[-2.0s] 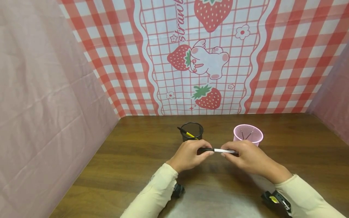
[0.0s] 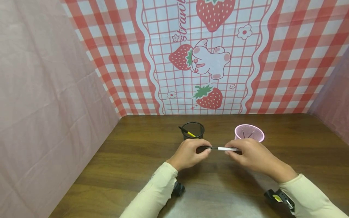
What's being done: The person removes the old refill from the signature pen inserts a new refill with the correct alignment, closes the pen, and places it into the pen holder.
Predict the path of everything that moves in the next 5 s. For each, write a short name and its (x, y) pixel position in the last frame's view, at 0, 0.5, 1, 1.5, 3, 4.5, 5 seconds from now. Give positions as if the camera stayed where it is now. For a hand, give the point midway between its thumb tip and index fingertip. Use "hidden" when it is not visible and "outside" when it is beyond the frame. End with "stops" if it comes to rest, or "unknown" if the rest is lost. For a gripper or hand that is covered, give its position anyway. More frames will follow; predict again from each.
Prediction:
white pen barrel: (230, 149) (231, 149) (232, 149) (234, 148) (232, 152) (233, 162) (234, 163)
right hand: (228, 151) (228, 151) (230, 150) (233, 151) (232, 155) (234, 166) (235, 167)

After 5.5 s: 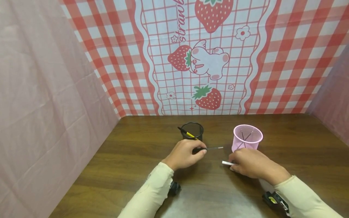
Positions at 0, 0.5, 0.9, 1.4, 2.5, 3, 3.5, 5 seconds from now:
right hand: (234, 168) (235, 168) (234, 168) (234, 167) (227, 153) (225, 150) (225, 151) (222, 153)

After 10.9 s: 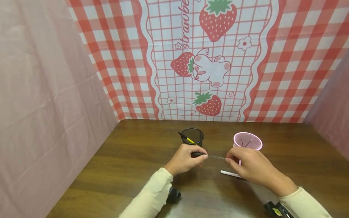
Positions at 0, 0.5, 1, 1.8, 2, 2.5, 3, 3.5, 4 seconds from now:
thin pen refill: (215, 156) (217, 156) (220, 158) (219, 161) (219, 162) (217, 165) (215, 167) (215, 168) (211, 172)
right hand: (230, 160) (231, 160) (235, 162) (233, 166) (232, 167) (231, 169) (230, 171) (228, 173) (226, 175)

